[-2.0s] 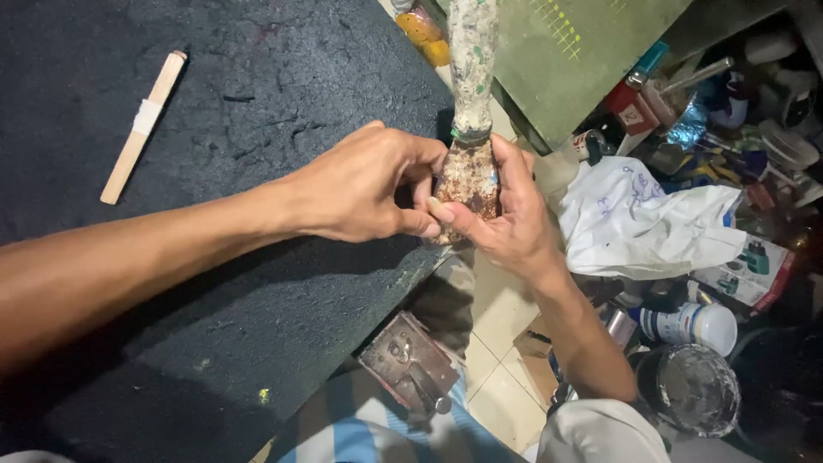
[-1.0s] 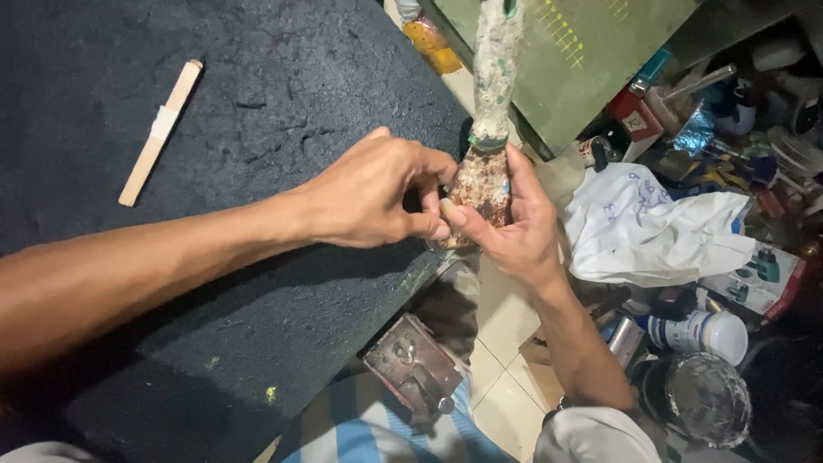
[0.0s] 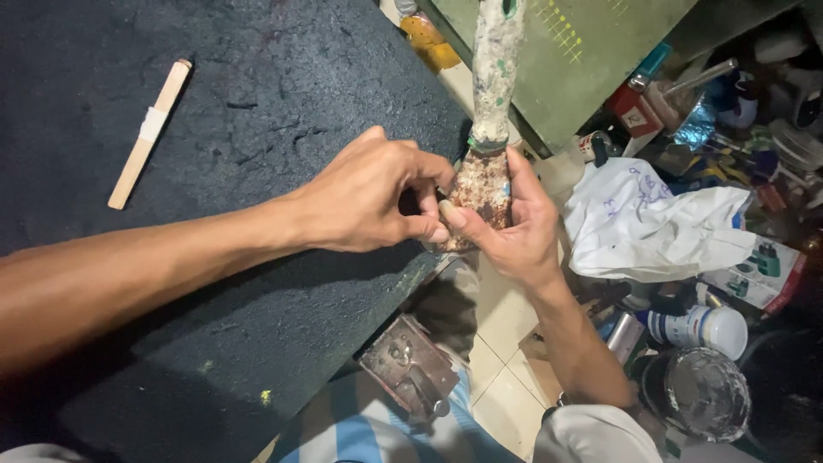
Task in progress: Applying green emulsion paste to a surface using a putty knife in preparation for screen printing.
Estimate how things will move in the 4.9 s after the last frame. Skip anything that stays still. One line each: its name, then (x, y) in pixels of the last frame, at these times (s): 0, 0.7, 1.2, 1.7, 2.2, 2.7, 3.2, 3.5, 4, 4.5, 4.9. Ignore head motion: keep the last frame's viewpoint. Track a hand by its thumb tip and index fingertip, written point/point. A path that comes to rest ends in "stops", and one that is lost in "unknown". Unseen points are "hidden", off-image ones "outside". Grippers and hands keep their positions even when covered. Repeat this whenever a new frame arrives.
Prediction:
paint-crusted putty knife: (490, 129) (502, 129) (498, 136) (508, 133) (499, 137) (510, 134) (513, 143) (528, 138) (530, 154) (543, 183) (546, 160)
left hand: (447, 233)/(429, 216) (451, 236)/(457, 195) (451, 252)/(437, 219) (454, 239)/(461, 204) (454, 248)/(432, 224) (454, 238)/(459, 204) (449, 247)/(449, 221) (455, 241)/(467, 203) (446, 237)/(461, 205) (446, 250)/(469, 222) (454, 235)/(477, 198)
right hand: (450, 210)/(476, 153) (455, 201)/(481, 153) (455, 216)/(478, 162) (461, 201)/(484, 160) (456, 215)/(476, 170) (462, 202)/(485, 164) (463, 218)/(493, 169) (475, 200)/(500, 169) (464, 214)/(492, 180) (472, 232)/(506, 198) (475, 208)/(505, 178)

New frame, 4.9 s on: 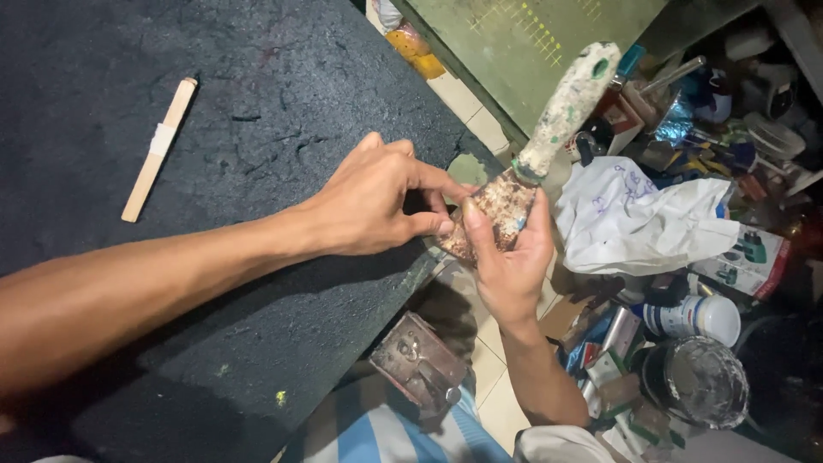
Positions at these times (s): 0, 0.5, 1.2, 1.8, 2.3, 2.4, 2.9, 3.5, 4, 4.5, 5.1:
paint-crusted putty knife: (536, 158) (520, 137) (488, 127) (486, 126) (490, 126) (491, 127) (490, 131) (486, 136) (492, 133) (495, 135) (500, 138)
left hand: (453, 233)/(473, 197) (460, 230)/(463, 196) (454, 226)/(445, 206) (459, 231)/(443, 207) (451, 230)/(451, 210) stops
right hand: (472, 207)/(498, 177) (472, 212)/(495, 163) (462, 219)/(505, 146) (467, 217)/(509, 145) (467, 222)/(514, 144) (463, 223)/(509, 146) (463, 224)/(509, 151) (467, 231)/(511, 154) (466, 229)/(512, 153) (465, 233)/(512, 159) (466, 235)/(514, 166)

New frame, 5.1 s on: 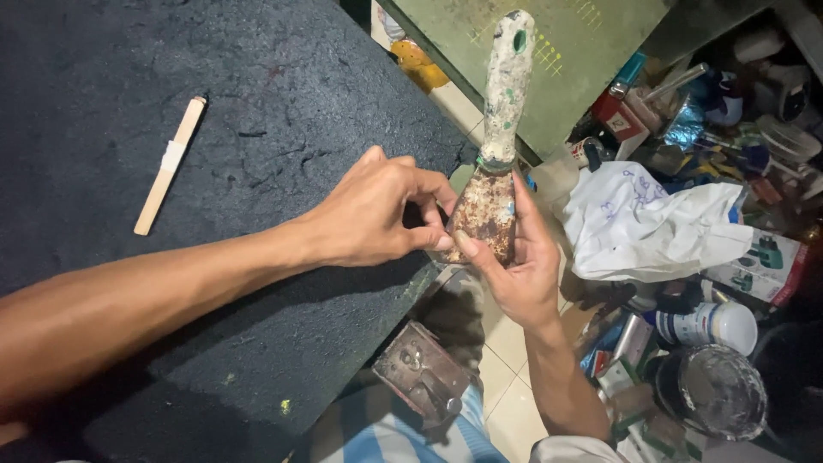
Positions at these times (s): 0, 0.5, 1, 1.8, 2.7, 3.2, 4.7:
paint-crusted putty knife: (498, 149) (506, 160) (525, 168) (541, 182) (553, 193) (596, 220) (659, 264)
left hand: (452, 244)/(451, 222) (446, 249)/(450, 227) (445, 240)/(456, 218) (448, 241)/(465, 221) (453, 238)/(468, 220) (447, 268)/(426, 251) (425, 279)/(404, 293)
right hand: (466, 245)/(512, 176) (466, 259)/(509, 196) (464, 247)/(519, 195) (470, 250)/(519, 208) (468, 247)/(512, 213) (498, 266)/(559, 229) (522, 263)/(581, 249)

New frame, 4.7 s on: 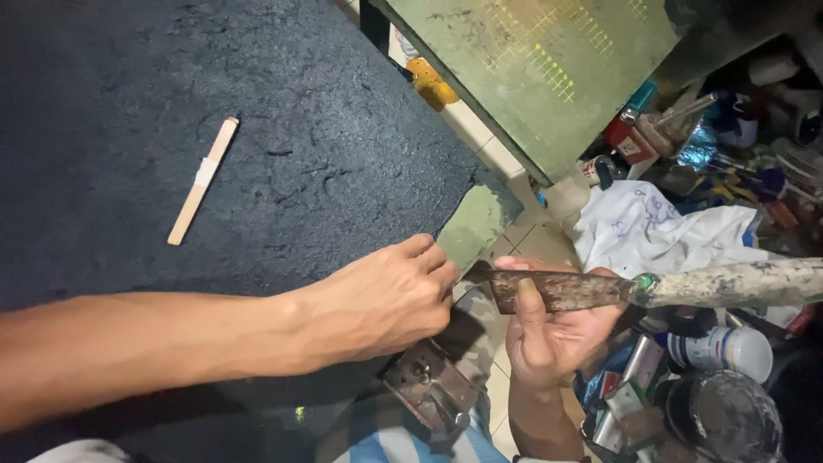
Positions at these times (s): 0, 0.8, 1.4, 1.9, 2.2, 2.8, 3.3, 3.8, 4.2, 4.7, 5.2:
paint-crusted putty knife: (656, 289) (662, 291) (639, 280) (620, 263) (630, 267) (653, 269) (653, 268) (650, 276) (639, 281) (659, 282) (590, 313)
left hand: (431, 295)/(411, 308) (432, 320)/(428, 296) (436, 299)/(419, 304) (428, 317)/(425, 306) (438, 310)/(430, 300) (438, 313)/(425, 319) (432, 314)/(420, 318) (442, 300)/(425, 308) (436, 308)/(426, 297) (431, 311)/(417, 314) (431, 307)/(422, 302)
right hand: (525, 283)/(582, 272) (531, 288)/(587, 276) (518, 277)/(574, 257) (512, 270)/(545, 252) (520, 269)/(561, 251) (535, 265)/(582, 257) (536, 266)/(581, 265) (531, 272)/(575, 272) (524, 278)/(567, 278) (531, 265)/(581, 267) (527, 291)/(499, 258)

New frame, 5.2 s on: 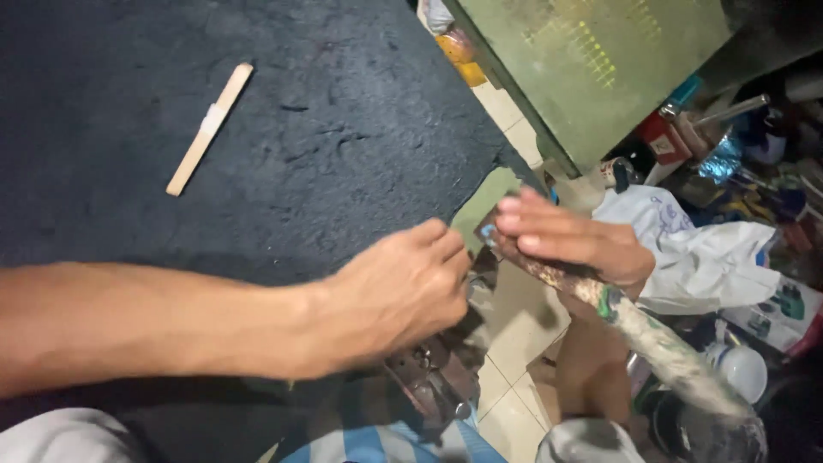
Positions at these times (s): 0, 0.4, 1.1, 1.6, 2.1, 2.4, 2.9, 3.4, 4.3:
paint-crusted putty knife: (617, 311) (506, 200) (414, 135) (596, 288) (583, 277) (590, 272) (575, 268) (564, 261) (611, 237)
taped wooden stick: (210, 129) (210, 129) (215, 77) (219, 37) (285, 55) stops
left hand: (436, 289)/(427, 282) (304, 87)/(311, 36) (190, 80)/(201, 89) (312, 116)/(319, 84) (459, 224)/(454, 190) (463, 253)/(449, 174) (472, 286)/(460, 240) (455, 293)/(479, 242) (467, 304)/(504, 240)
right hand: (547, 281)/(520, 242) (427, 172)/(393, 130) (366, 118)/(316, 83) (520, 250)/(505, 222) (516, 243)/(502, 225) (525, 245)/(504, 225) (519, 234)/(488, 218) (495, 225)/(482, 208) (568, 230)/(502, 200)

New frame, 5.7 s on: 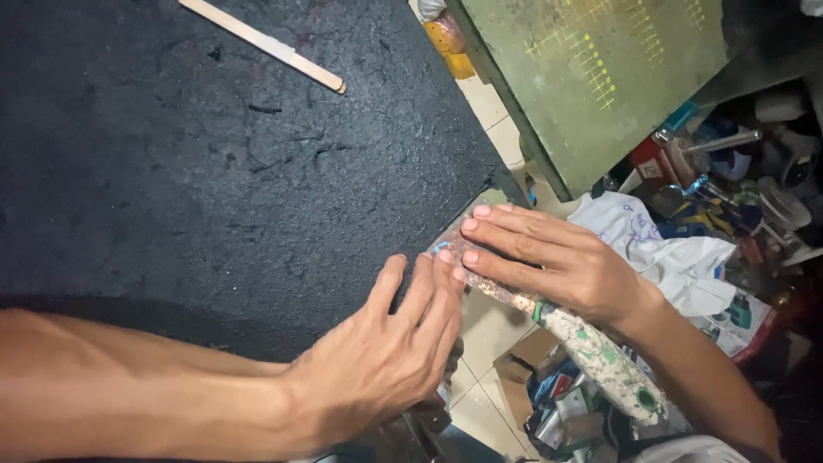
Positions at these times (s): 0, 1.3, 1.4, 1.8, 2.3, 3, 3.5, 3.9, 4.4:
paint-crusted putty knife: (549, 316) (577, 357) (574, 355) (556, 329) (558, 305) (545, 303) (595, 343) (567, 307) (556, 301)
left hand: (441, 339)/(458, 277) (452, 357)/(446, 340) (448, 357)/(445, 338) (442, 329)/(483, 272) (435, 322)/(475, 264) (434, 318)/(466, 255) (468, 344)/(522, 287) (449, 326)/(491, 270) (443, 314)/(475, 262)
right hand: (503, 277)/(467, 257) (514, 315)/(491, 297) (512, 310)/(491, 294) (504, 283)/(483, 260) (508, 261)/(483, 237) (506, 250)/(472, 227) (531, 285)/(517, 249) (511, 266)/(490, 240) (508, 258)/(477, 231)

